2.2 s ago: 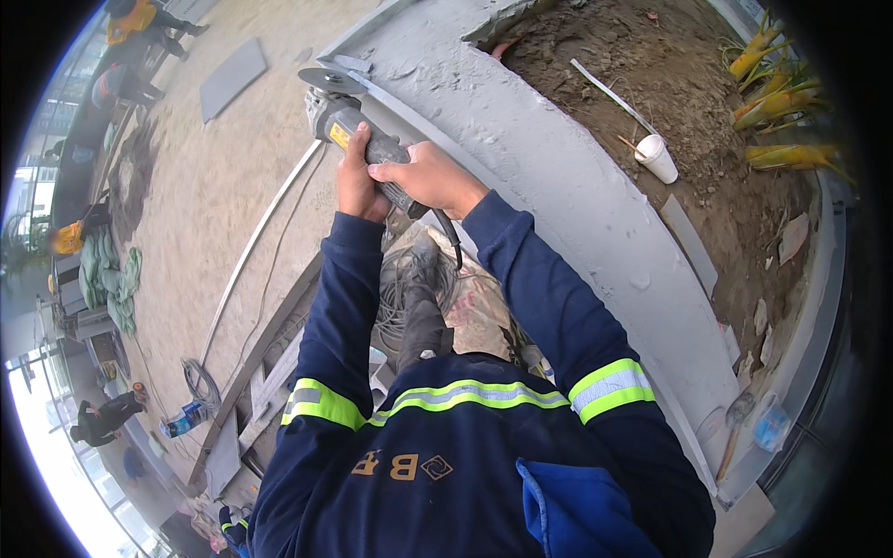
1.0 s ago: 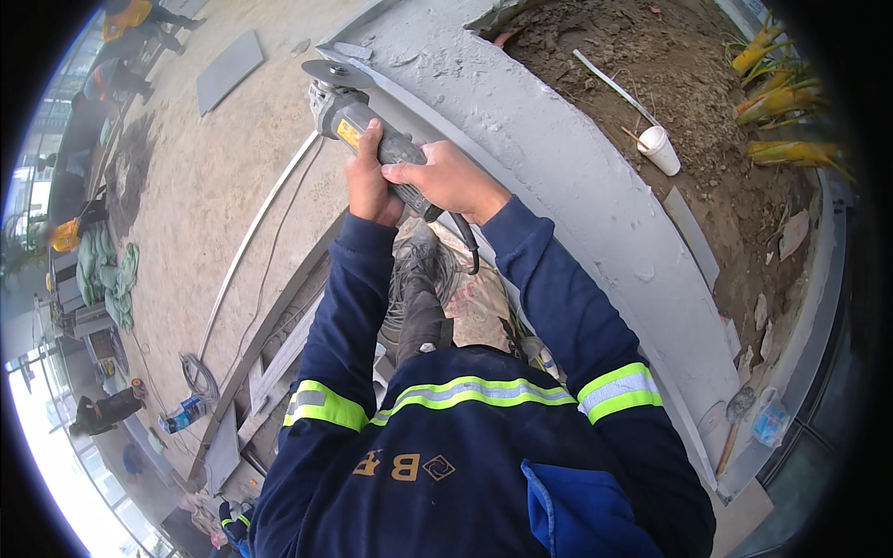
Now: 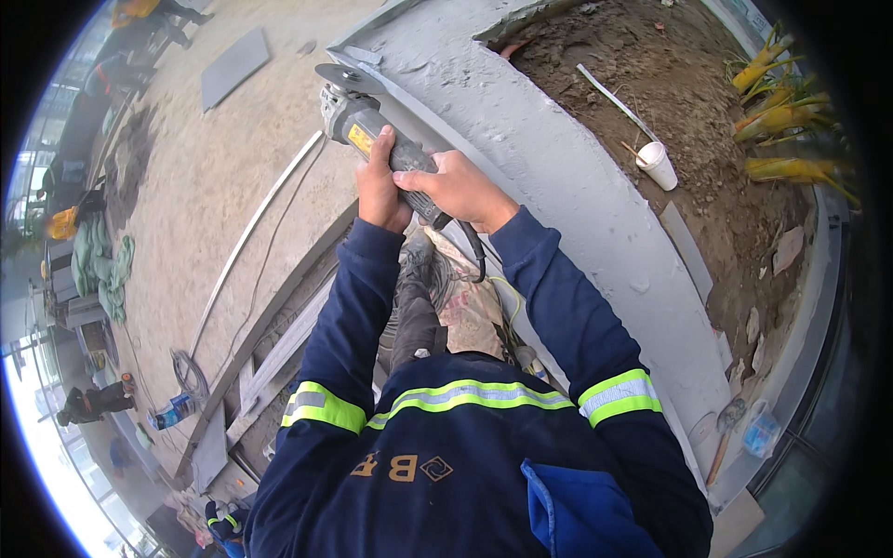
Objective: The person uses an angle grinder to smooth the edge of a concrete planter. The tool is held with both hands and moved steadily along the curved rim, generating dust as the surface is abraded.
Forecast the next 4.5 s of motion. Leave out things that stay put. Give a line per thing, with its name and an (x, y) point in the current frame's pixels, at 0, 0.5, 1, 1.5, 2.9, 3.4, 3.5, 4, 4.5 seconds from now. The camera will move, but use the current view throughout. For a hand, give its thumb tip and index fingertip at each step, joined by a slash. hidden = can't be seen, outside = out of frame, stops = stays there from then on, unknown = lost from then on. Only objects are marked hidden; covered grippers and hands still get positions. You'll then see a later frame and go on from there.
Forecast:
grey angle grinder with yellow label: (373, 130) (362, 113) (380, 135) (362, 110) (378, 129) (374, 127) (385, 138) (366, 114) (387, 138)
left hand: (381, 130)/(397, 133) (374, 113)/(388, 116) (388, 136)/(407, 141) (376, 112)/(390, 114) (390, 132)/(405, 136) (389, 129)/(403, 130) (397, 141)/(413, 142) (382, 117)/(397, 120) (400, 141)/(413, 142)
right hand: (398, 177)/(402, 164) (382, 156)/(394, 151) (406, 186)/(406, 176) (382, 152)/(387, 158) (405, 179)/(407, 177) (402, 175)/(405, 179) (414, 190)/(415, 187) (389, 158)/(396, 171) (415, 191)/(419, 191)

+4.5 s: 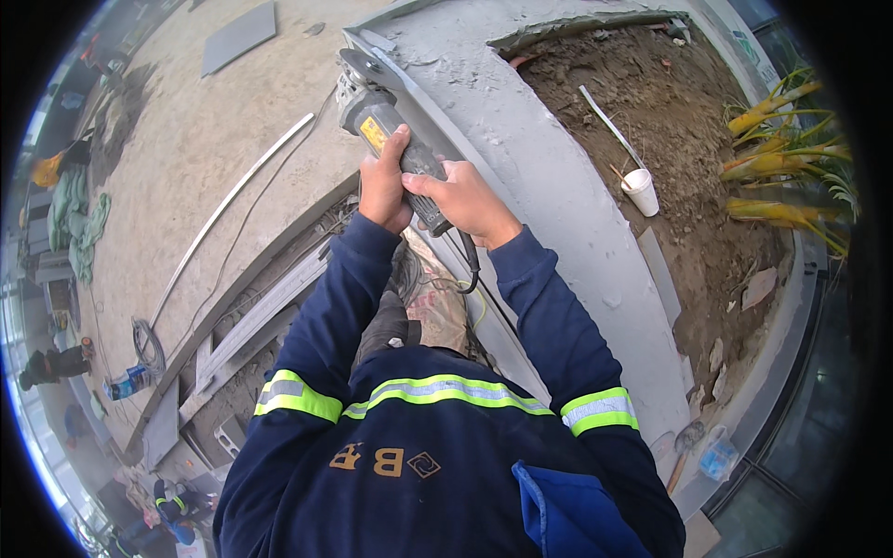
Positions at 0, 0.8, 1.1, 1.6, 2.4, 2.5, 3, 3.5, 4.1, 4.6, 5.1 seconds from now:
grey angle grinder with yellow label: (388, 123) (377, 104) (376, 101) (386, 123) (386, 129) (388, 131) (374, 104) (392, 136) (378, 109) (387, 126) (380, 112)
left hand: (400, 128)/(411, 132) (390, 108)/(402, 113) (391, 108)/(401, 113) (396, 128)/(411, 134) (395, 132)/(409, 136) (397, 135)/(410, 139) (388, 107)/(399, 110) (399, 140)/(413, 146) (390, 113)/(402, 116) (396, 131)/(409, 134) (389, 115)/(404, 119)
right hand: (408, 178)/(409, 180) (392, 146)/(396, 161) (392, 149)/(396, 163) (407, 178)/(406, 169) (404, 184)/(408, 170) (405, 187)/(410, 172) (388, 152)/(398, 154) (409, 194)/(418, 173) (393, 160)/(400, 160) (402, 181)/(411, 172) (393, 162)/(397, 163)

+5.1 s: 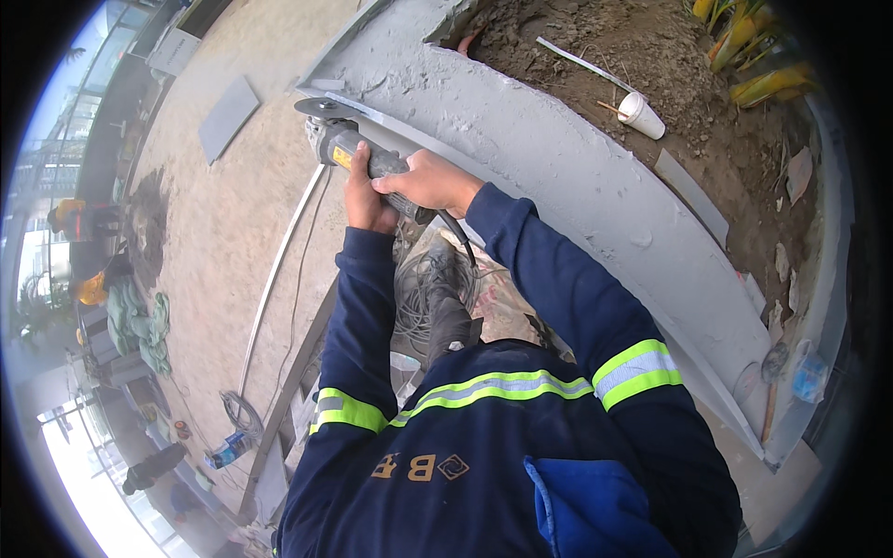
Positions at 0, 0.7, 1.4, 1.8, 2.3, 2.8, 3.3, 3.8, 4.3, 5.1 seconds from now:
grey angle grinder with yellow label: (352, 146) (355, 153) (368, 164) (351, 143) (372, 164) (354, 146) (369, 160) (361, 154) (369, 159) (377, 166)
left hand: (361, 146)/(378, 142) (364, 153)/(380, 151) (382, 166)/(397, 163) (362, 143)/(377, 140) (382, 167)/(398, 162) (365, 145)/(381, 141) (377, 161)/(394, 159) (371, 155)/(388, 153) (379, 159)/(394, 157) (386, 169)/(403, 167)
right hand: (378, 186)/(388, 184) (383, 195)/(390, 187) (404, 211)/(414, 195) (378, 184)/(390, 180) (406, 213)/(411, 194) (379, 184)/(394, 183) (400, 203)/(414, 187) (390, 197)/(398, 194) (399, 202)/(409, 193) (411, 213)/(419, 199)

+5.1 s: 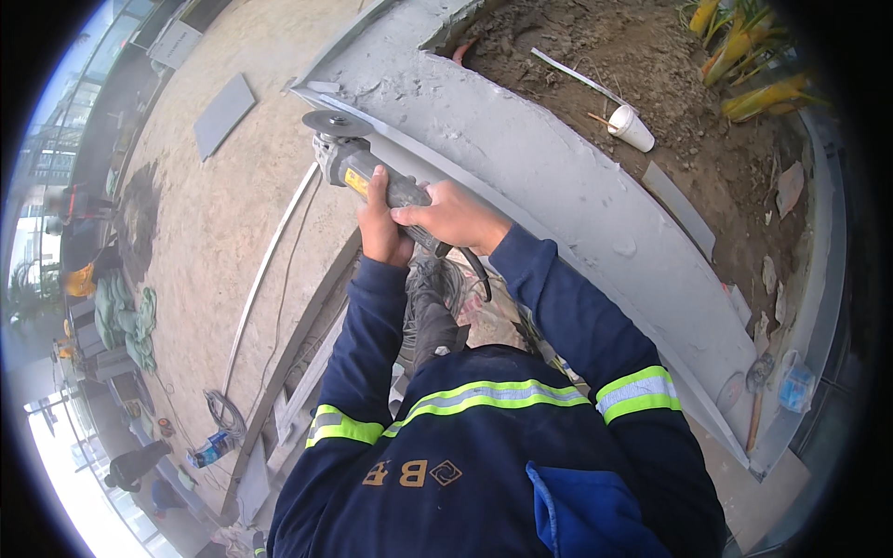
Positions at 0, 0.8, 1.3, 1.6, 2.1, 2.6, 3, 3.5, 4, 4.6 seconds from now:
grey angle grinder with yellow label: (367, 169) (372, 172) (352, 149) (370, 172) (353, 152) (371, 175) (355, 153) (380, 180) (359, 156) (367, 165)
left hand: (375, 171)/(392, 170) (385, 177)/(400, 177) (360, 151)/(377, 150) (380, 176)/(396, 176) (362, 152)/(378, 150) (382, 179)/(398, 177) (363, 154)/(381, 151) (390, 184)/(404, 181) (368, 157)/(385, 155) (377, 168)/(394, 167)
right hand: (397, 216)/(406, 203) (407, 225)/(413, 213) (371, 192)/(392, 188) (400, 220)/(407, 206) (375, 193)/(393, 188) (405, 226)/(410, 213) (376, 194)/(390, 192) (410, 228)/(419, 217) (381, 201)/(393, 198) (396, 210)/(407, 202)

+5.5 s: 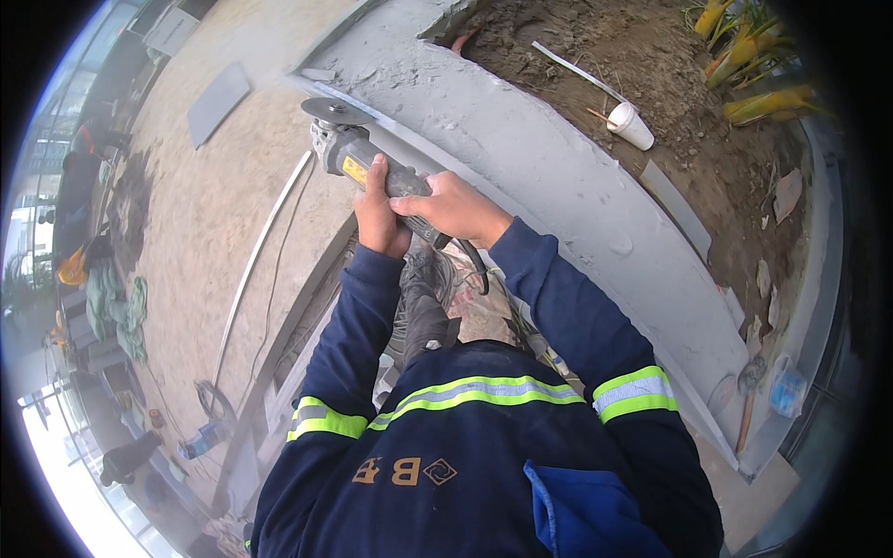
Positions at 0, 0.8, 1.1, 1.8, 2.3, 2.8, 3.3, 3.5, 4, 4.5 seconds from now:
grey angle grinder with yellow label: (366, 158) (374, 166) (356, 146) (365, 157) (384, 177) (366, 149) (382, 175) (370, 156) (393, 182) (367, 153)
left hand: (373, 159)/(389, 159) (388, 169)/(399, 165) (368, 148)/(383, 145) (379, 158)/(392, 155) (400, 180)/(408, 173) (379, 149)/(392, 146) (395, 176)/(409, 173) (382, 156)/(396, 154) (404, 185)/(418, 180) (383, 153)/(396, 152)
right hand: (393, 207)/(409, 195) (404, 213)/(411, 193) (379, 191)/(402, 184) (395, 199)/(403, 194) (415, 230)/(416, 213) (392, 190)/(399, 192) (415, 224)/(417, 203) (399, 202)/(405, 201) (427, 236)/(427, 219) (398, 196)/(407, 203)

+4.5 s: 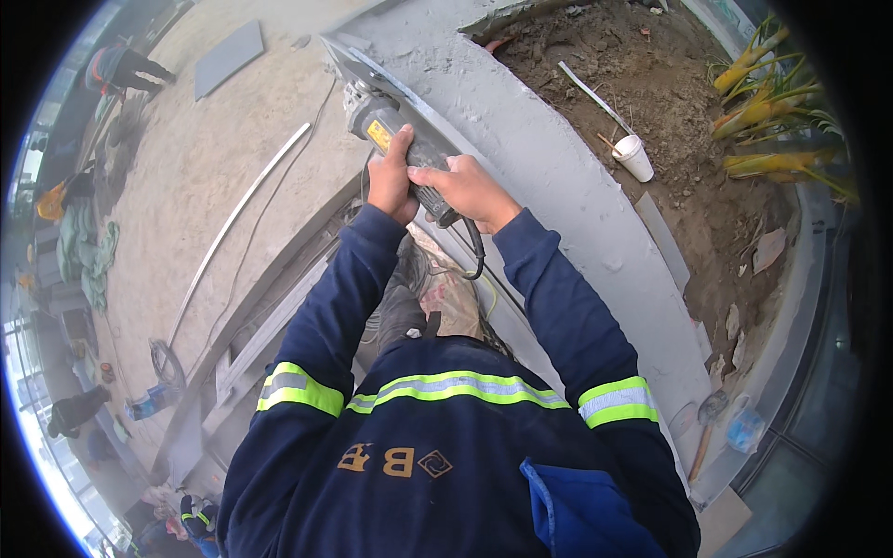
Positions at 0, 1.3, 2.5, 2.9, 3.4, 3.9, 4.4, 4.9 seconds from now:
grey angle grinder with yellow label: (391, 126) (413, 157) (398, 132) (419, 161) (406, 141) (410, 144) (424, 169) (403, 139)
left hand: (406, 130)/(416, 133) (434, 161)/(438, 160) (415, 136)/(425, 139) (437, 167)/(442, 165) (425, 145)/(432, 147) (428, 149)/(433, 150) (440, 174)/(446, 172) (417, 142)/(428, 144)
right hand: (414, 173)/(418, 183) (443, 209)/(443, 214) (423, 181)/(425, 191) (448, 214)/(447, 217) (433, 190)/(436, 202) (435, 193)/(440, 203) (452, 225)/(447, 219) (429, 189)/(433, 198)

